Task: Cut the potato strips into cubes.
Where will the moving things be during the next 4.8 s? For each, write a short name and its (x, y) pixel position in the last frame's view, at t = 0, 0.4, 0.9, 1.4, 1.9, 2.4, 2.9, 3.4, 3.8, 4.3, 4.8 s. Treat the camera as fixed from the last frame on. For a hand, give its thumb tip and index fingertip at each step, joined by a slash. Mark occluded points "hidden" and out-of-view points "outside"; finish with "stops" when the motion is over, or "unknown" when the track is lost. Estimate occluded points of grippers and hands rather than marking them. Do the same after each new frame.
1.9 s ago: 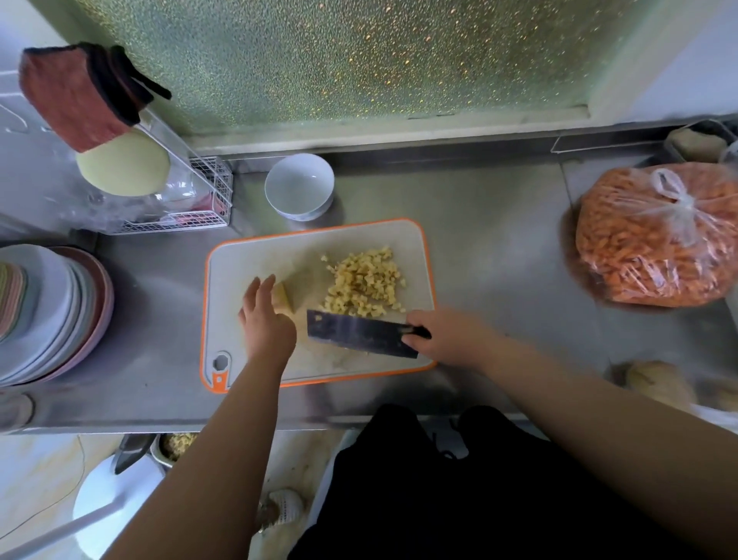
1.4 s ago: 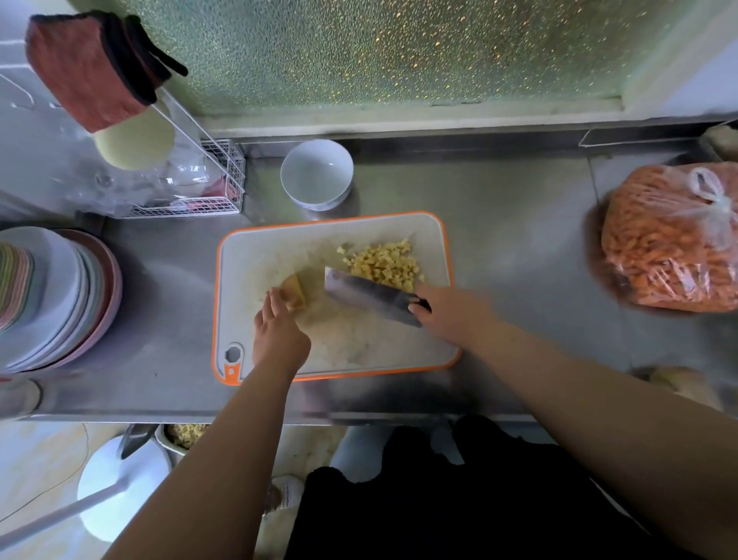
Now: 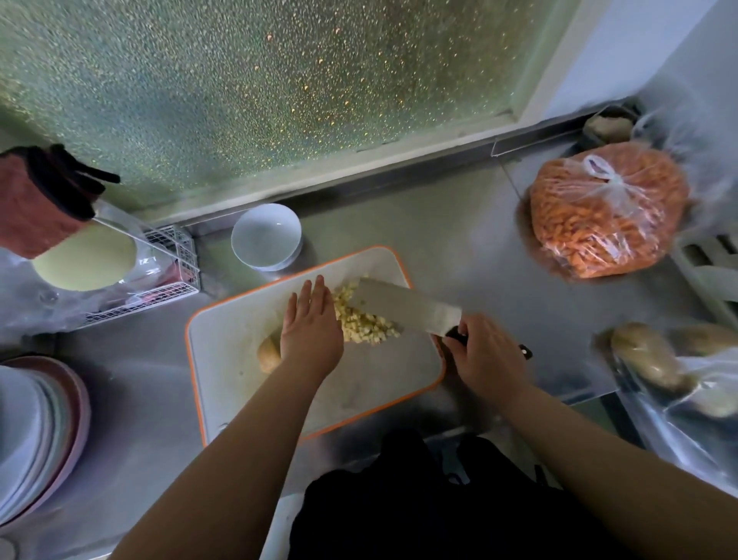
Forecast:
cleaver with black handle: (415, 309) (392, 289) (330, 330) (333, 359) (322, 368) (321, 358) (319, 364) (316, 360) (315, 365) stops
potato piece: (270, 353) (270, 353) (274, 355) (320, 378) (326, 376) stops
left hand: (335, 315)/(326, 283) (334, 328)/(340, 295) (284, 357)/(263, 342) (321, 390)/(315, 376) (324, 383)/(322, 382) (322, 384)/(322, 377) (324, 387)/(323, 381) stops
right hand: (450, 340)/(465, 334) (426, 319)/(444, 315) (364, 344)/(378, 354) (361, 365)/(370, 363) (363, 376)/(364, 378) (355, 376)/(351, 373) (358, 392)/(362, 391) (354, 375)/(349, 375) (344, 373)/(354, 374) (356, 380)/(351, 377) (342, 377)/(353, 379)

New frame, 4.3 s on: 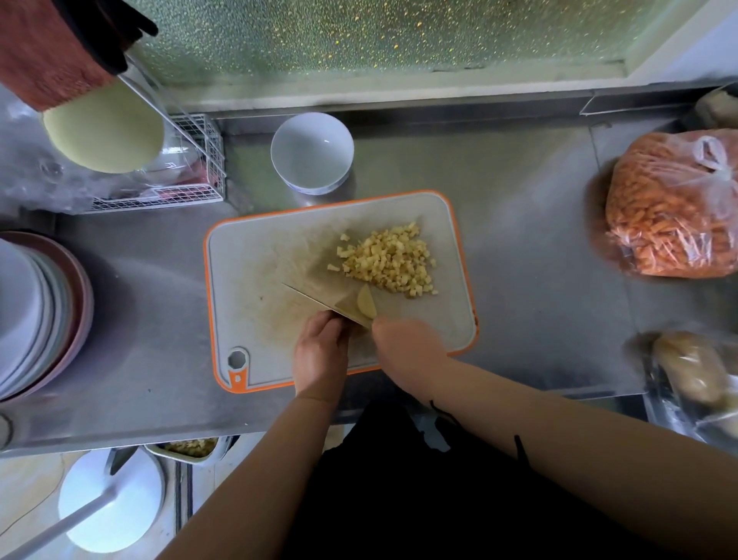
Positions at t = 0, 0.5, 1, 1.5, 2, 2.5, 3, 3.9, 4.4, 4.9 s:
right hand: (388, 332)/(381, 327) (375, 327)/(384, 330) (383, 335)/(378, 327) (374, 328)/(384, 330) (376, 332)/(373, 329) (371, 322)/(383, 328) (381, 352)/(383, 344) (376, 335)/(377, 334) (368, 324)/(376, 337) (376, 335)/(375, 335)

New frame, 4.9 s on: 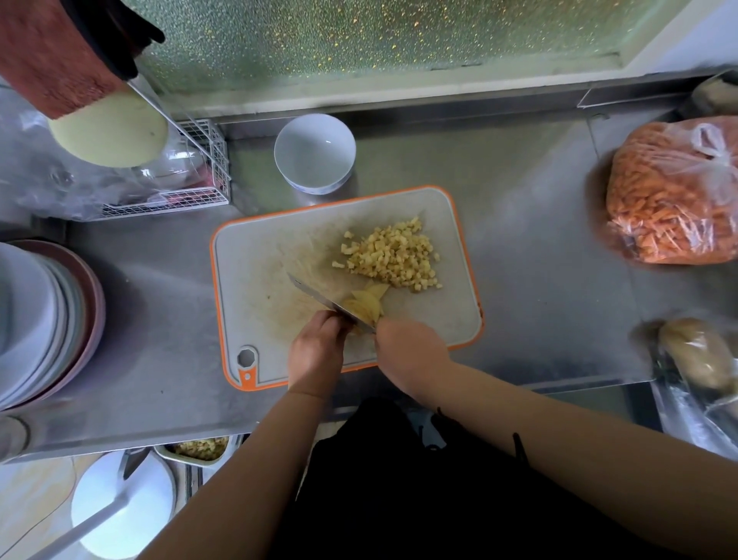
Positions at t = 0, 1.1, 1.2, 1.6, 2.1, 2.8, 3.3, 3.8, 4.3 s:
cleaver with black handle: (343, 308) (339, 308) (335, 306) (348, 304) (353, 315) (365, 332) (400, 281) (418, 276) (419, 281)
potato piece: (361, 312) (360, 310) (360, 311) (358, 318) (362, 310) (376, 305) (369, 312) (367, 310) (362, 310)
left hand: (347, 329)/(346, 325) (343, 327)/(344, 327) (344, 328)/(346, 327) (339, 332)/(343, 329) (344, 311)/(342, 294) (364, 310)/(365, 310) (339, 270)/(335, 252) (360, 330)/(370, 304) (357, 333)/(354, 306)
right hand: (383, 330)/(382, 330) (374, 331)/(376, 329) (372, 332)/(374, 331) (373, 328)/(385, 335) (377, 330)/(388, 308) (388, 358)/(399, 336) (424, 308)/(438, 307) (442, 311)/(455, 309) (441, 316)/(454, 315)

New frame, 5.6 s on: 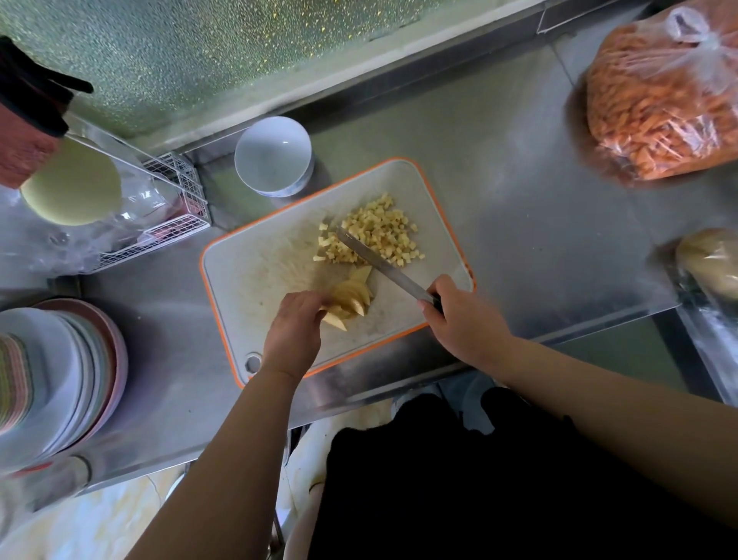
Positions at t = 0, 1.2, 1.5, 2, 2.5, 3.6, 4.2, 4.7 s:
cleaver with black handle: (389, 269) (386, 273) (387, 276) (366, 293) (351, 300) (357, 311) (354, 322) (359, 298)
potato piece: (344, 301) (352, 297) (355, 295) (314, 312) (325, 310) (328, 325) (332, 335) (341, 318)
left hand: (322, 314)/(330, 301) (343, 314)/(348, 286) (347, 318)/(345, 294) (318, 317)/(307, 307) (314, 323)/(309, 308) (333, 344)/(317, 328) (328, 353)/(325, 331) (337, 327)/(335, 311)
right hand: (421, 299)/(435, 295) (418, 306)/(431, 302) (421, 308)/(435, 305) (399, 310)/(420, 315) (384, 312)/(402, 322) (391, 322)/(409, 330) (386, 326)/(402, 327) (391, 305)/(408, 305)

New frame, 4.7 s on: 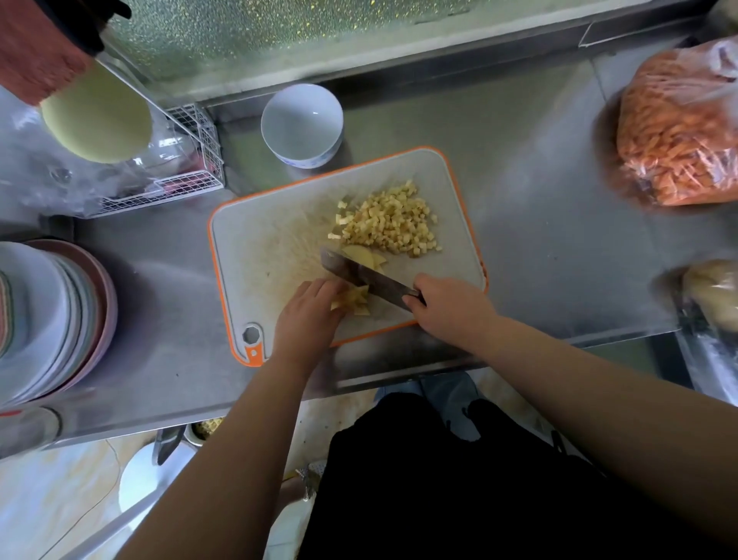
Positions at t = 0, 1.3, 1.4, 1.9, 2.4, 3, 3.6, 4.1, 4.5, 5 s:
cleaver with black handle: (372, 281) (370, 284) (370, 284) (366, 284) (351, 284) (346, 282) (342, 280) (341, 276) (334, 272) (334, 273)
right hand: (405, 291)/(421, 295) (400, 298)/(416, 303) (400, 298)/(414, 301) (397, 299)/(409, 305) (380, 296)/(387, 295) (380, 294)/(388, 294) (375, 291)/(384, 293) (372, 291)/(385, 294) (367, 286)/(379, 290) (368, 287)/(378, 292)

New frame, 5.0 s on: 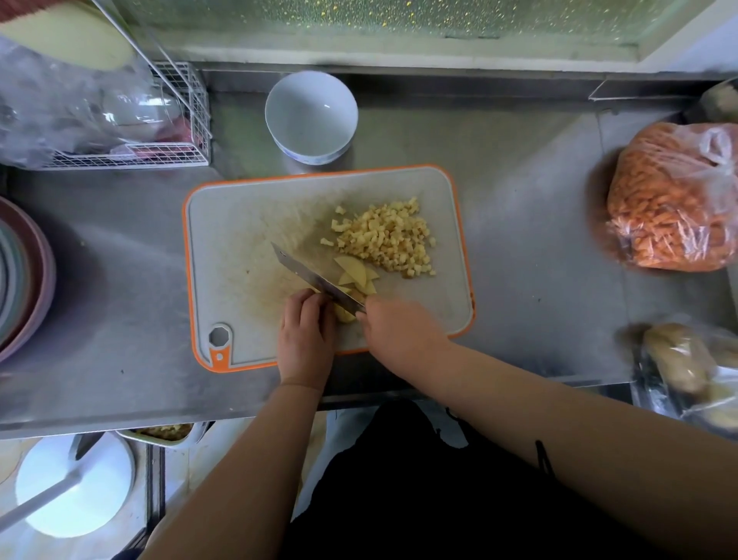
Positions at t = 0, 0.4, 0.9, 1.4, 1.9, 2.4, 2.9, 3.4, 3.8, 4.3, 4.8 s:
cleaver with black handle: (326, 285) (321, 285) (323, 286) (321, 287) (329, 279) (322, 288) (316, 289) (322, 281) (332, 274) (417, 232) (440, 241)
potato piece: (343, 308) (340, 302) (340, 306) (339, 305) (339, 308) (339, 299) (337, 298) (336, 301) (341, 296) (356, 286) (362, 295)
left hand: (326, 306)/(322, 299) (323, 304)/(321, 297) (322, 310)/(319, 300) (323, 311)/(320, 301) (321, 308)/(321, 303) (319, 317)/(319, 302) (316, 314)/(317, 306) (321, 315)/(321, 308) (326, 320)/(329, 293) (362, 300)/(349, 261) (366, 296)/(365, 270)
right hand: (361, 305)/(369, 311) (353, 307)/(365, 312) (356, 307)/(368, 311) (353, 307)/(364, 312) (356, 304)/(371, 311) (353, 307)/(366, 309) (348, 308)/(360, 312) (349, 306)/(363, 310) (359, 303)/(371, 310) (429, 275)/(436, 285) (453, 285)/(467, 305)

